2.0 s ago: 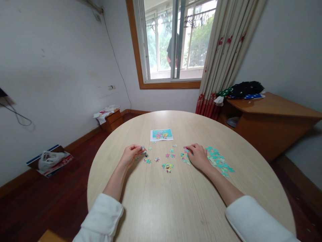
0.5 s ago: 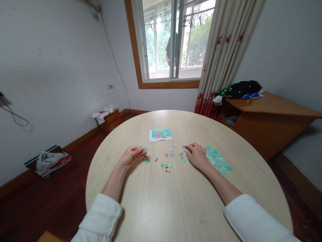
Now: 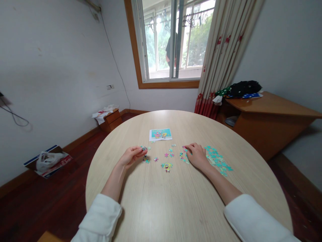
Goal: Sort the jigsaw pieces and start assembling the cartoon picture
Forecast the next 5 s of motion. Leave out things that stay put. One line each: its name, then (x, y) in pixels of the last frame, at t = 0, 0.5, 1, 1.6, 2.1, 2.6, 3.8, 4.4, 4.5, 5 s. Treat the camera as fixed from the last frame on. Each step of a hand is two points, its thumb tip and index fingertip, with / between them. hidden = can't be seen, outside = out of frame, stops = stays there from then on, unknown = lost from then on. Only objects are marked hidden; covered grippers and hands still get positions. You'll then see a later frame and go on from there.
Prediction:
blue and white patterned jigsaw piece: (144, 149) (144, 149) (143, 150) (143, 150) (145, 150) (144, 151) (147, 148) (164, 156) (165, 157) (166, 159)
left hand: (143, 149)/(143, 150) (143, 149)/(143, 150) (143, 148)/(142, 151) (143, 149)/(142, 152) (143, 151)/(143, 150) (144, 152)/(144, 150) (146, 149)/(147, 148) (164, 156)/(164, 158) (165, 157)/(165, 160) (165, 159)/(164, 164)
right hand: (189, 151)/(184, 148) (188, 151)/(185, 148) (188, 151)/(184, 148) (188, 151)/(185, 148) (188, 151)/(184, 148) (188, 151)/(184, 148) (188, 150)/(184, 148) (171, 155)/(168, 154) (169, 156)/(167, 156) (170, 157)/(169, 160)

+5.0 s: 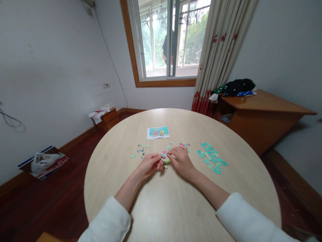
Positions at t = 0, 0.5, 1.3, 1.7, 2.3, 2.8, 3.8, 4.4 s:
left hand: (163, 156)/(162, 161) (165, 157)/(162, 156) stops

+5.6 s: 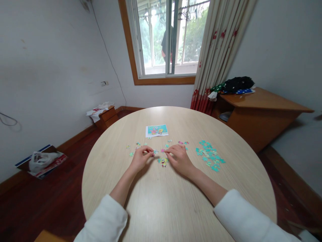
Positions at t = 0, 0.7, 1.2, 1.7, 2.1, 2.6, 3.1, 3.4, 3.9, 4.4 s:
blue and white patterned jigsaw piece: (155, 153) (146, 151) (148, 153) stops
left hand: (154, 153)/(154, 154) (144, 151)/(144, 151) (143, 152)/(145, 153) (143, 152)/(146, 153) (145, 152)/(145, 154) (136, 147)/(137, 148) (126, 147)/(129, 146) (126, 147)/(128, 147) (128, 148)/(129, 147) (128, 150)/(130, 147)
right hand: (167, 152)/(164, 153) (167, 154)/(164, 155) (167, 154)/(164, 155) (167, 154)/(164, 155) (168, 154)/(164, 155) (170, 153)/(166, 154) (170, 153)/(167, 154) (171, 153)/(167, 154) (173, 153)/(169, 146) (171, 151)/(169, 145)

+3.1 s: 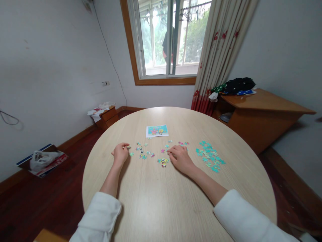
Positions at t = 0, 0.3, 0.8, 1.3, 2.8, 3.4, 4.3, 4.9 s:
joined yellow SpongeBob jigsaw pieces: (163, 162) (163, 162) (163, 162) (163, 162) (163, 162) (163, 162) (164, 163) (169, 168)
left hand: (126, 147)/(129, 146) (126, 146)/(128, 146) (129, 148)/(129, 147) (128, 150)/(130, 147) (127, 151)/(130, 147) (130, 145)/(132, 143) (157, 161)/(164, 163) (163, 166)/(169, 169)
right hand: (170, 153)/(167, 155) (171, 153)/(167, 154) (173, 153)/(169, 146) (171, 151)/(169, 145) (174, 151)/(173, 149) stops

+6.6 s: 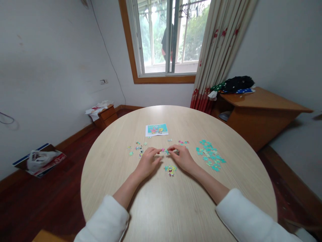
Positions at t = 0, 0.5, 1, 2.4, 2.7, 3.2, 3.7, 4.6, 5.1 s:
teal jigsaw piece: (167, 152) (164, 155) (163, 157) (180, 150) (176, 150) (176, 150) (176, 150) hidden hidden
left hand: (160, 158)/(163, 151) (160, 156)/(163, 155) (159, 156)/(161, 158) (149, 152)/(151, 153) stops
right hand: (169, 151)/(167, 152) (166, 154)/(164, 155) (165, 155)/(163, 156) (186, 151)/(182, 152) (182, 150)/(178, 151) stops

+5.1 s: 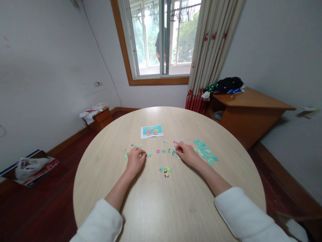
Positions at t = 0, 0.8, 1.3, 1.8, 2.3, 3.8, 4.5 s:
teal patterned jigsaw piece: (174, 152) (162, 153) (160, 154) stops
left hand: (144, 154)/(146, 155) (154, 155)/(155, 151) (158, 159)/(160, 152) (158, 159)/(159, 154) (158, 158)/(157, 159) stops
right hand: (177, 152)/(176, 152) (163, 154)/(163, 154) (161, 157)/(162, 156) (161, 158)/(161, 157) (161, 156)/(163, 154) stops

